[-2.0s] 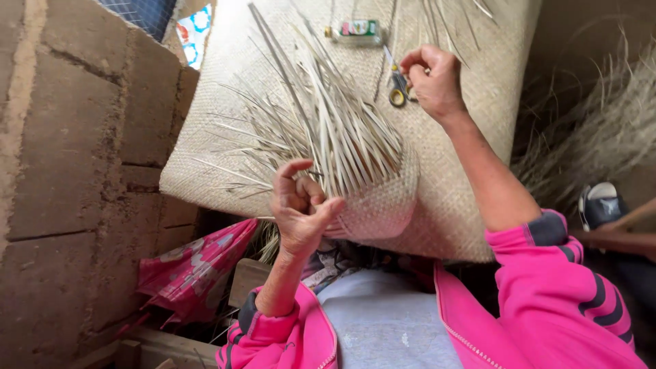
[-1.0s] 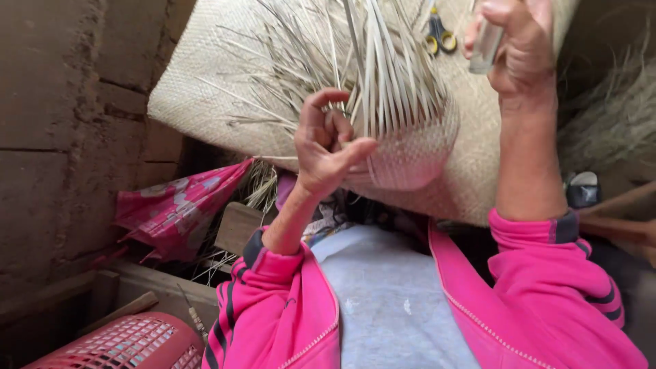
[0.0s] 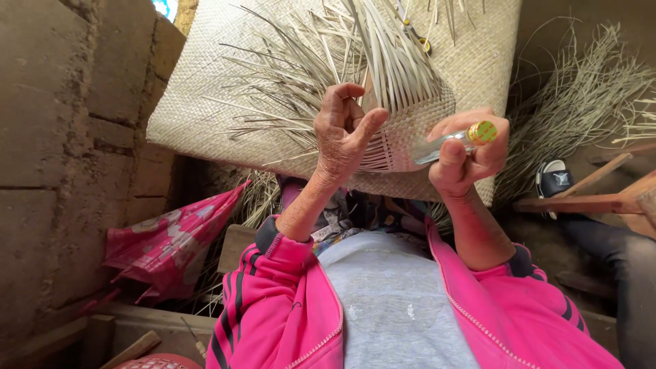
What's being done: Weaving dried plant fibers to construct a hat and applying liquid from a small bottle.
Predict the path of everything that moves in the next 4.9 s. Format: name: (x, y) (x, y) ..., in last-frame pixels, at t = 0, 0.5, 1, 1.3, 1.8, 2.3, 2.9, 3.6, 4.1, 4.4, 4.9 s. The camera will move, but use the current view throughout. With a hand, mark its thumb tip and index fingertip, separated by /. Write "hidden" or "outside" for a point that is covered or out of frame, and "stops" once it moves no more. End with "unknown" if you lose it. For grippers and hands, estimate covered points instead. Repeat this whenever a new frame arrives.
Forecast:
small clear glass bottle with yellow cap: (451, 145) (451, 134) (457, 129) (458, 129) (456, 149) (436, 156) (438, 115) (438, 93) (429, 84) (438, 159) (451, 152)
left hand: (381, 109)/(361, 92) (370, 106)/(361, 94) (386, 114)/(360, 94) (388, 114)/(355, 91) (387, 114)/(374, 75) (386, 111)/(383, 59) (388, 112)/(381, 53) (385, 109)/(391, 61) (388, 109)/(391, 51) stops
right hand: (452, 147)/(461, 128) (459, 135)/(466, 121) (463, 128)/(464, 114) (461, 129)/(460, 117) (461, 145)/(459, 138) (446, 165)/(449, 146) (460, 109)/(453, 105) (463, 88)/(454, 77) (451, 72)/(438, 76) (449, 169)/(448, 148) (464, 161)/(460, 140)

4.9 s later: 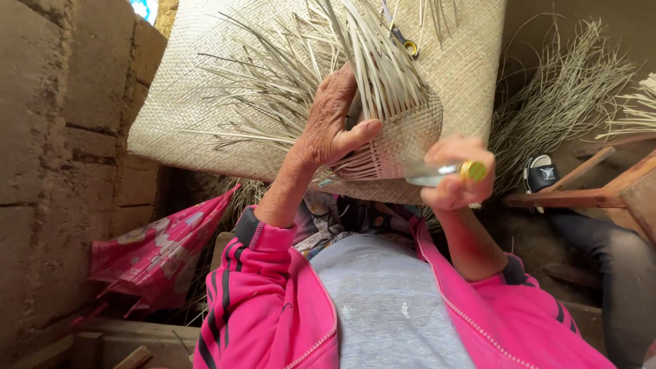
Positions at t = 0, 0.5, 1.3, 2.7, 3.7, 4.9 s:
small clear glass bottle with yellow cap: (441, 172) (450, 146) (442, 120) (432, 179) (432, 171) (454, 142)
right hand: (454, 177)/(449, 153) (465, 141)/(456, 126) (452, 122)/(454, 108) (438, 187)/(436, 159) (441, 179)/(437, 152) (467, 144)/(457, 127)

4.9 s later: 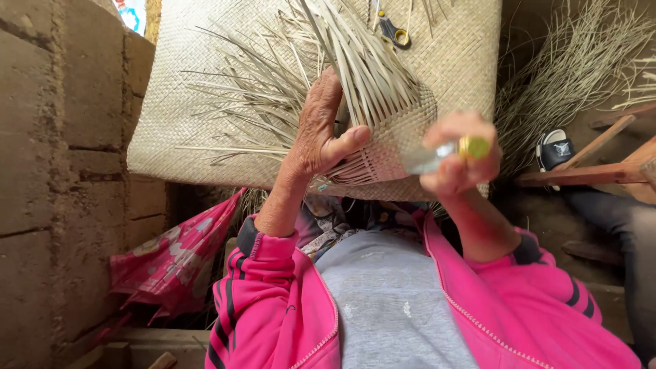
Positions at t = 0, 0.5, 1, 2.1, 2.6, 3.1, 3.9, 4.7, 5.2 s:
small clear glass bottle with yellow cap: (443, 153) (451, 153) (457, 148) (465, 99) (467, 88) (464, 79) (467, 99) (449, 82) (466, 95)
right hand: (455, 156)/(447, 136) (469, 151)/(456, 134) (477, 152)/(464, 124) (492, 86)/(468, 90) (496, 65)/(467, 73) (497, 52)/(466, 60) (501, 65)/(473, 76) (485, 63)/(461, 67) (494, 78)/(467, 76)

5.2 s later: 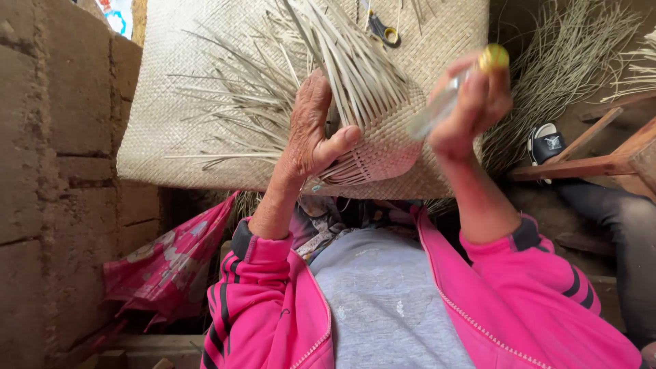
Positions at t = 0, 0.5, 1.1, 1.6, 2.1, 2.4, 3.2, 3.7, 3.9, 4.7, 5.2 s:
small clear glass bottle with yellow cap: (451, 97) (448, 92) (438, 63) (427, 69) (429, 87) (442, 152) (407, 125) (406, 144) (408, 133) (417, 179) (425, 182)
right hand: (477, 80)/(451, 78) (479, 64)/(454, 69) (471, 29)/(442, 43) (463, 40)/(437, 45) (461, 72)/(455, 53) (459, 151)/(444, 140) (425, 124)/(416, 106) (413, 146)/(409, 128) (424, 141)/(413, 124) (423, 180)/(423, 158) (433, 186)/(431, 158)

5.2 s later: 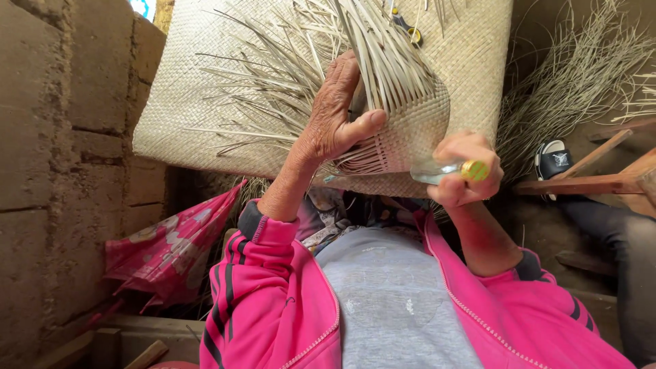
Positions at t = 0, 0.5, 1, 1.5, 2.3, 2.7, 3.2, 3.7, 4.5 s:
small clear glass bottle with yellow cap: (445, 171) (449, 168) (450, 141) (455, 113) (464, 144) (478, 130) (474, 112) (472, 100) (474, 72)
right hand: (454, 174)/(452, 148) (459, 169)/(454, 145) (461, 136)/(449, 124) (467, 110)/(467, 92) (479, 141)/(469, 124) (498, 121)/(481, 108) (486, 119)/(480, 98) (493, 95)/(473, 83) (508, 46)/(479, 57)

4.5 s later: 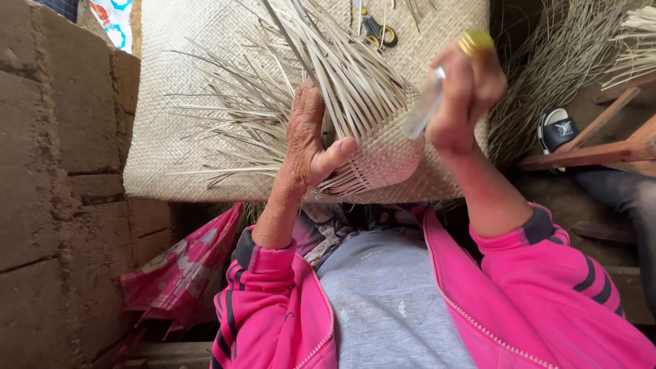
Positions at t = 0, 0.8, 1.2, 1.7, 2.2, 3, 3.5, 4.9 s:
small clear glass bottle with yellow cap: (436, 92) (454, 117) (453, 109) (451, 150) (442, 158) (403, 151) (404, 177) (435, 169)
left hand: (351, 140)/(341, 79) (350, 139)/(339, 81) (348, 140)/(339, 82) (349, 141)/(337, 85) (347, 145)/(337, 92) (347, 143)/(336, 91) (349, 142)/(335, 98) (351, 139)/(338, 84)
right hand: (464, 66)/(440, 74) (480, 87)/(455, 95) (483, 71)/(457, 83) (470, 134)/(460, 130) (458, 118)/(457, 144) (412, 157)/(407, 134) (404, 176)/(409, 160) (442, 168)/(435, 147)

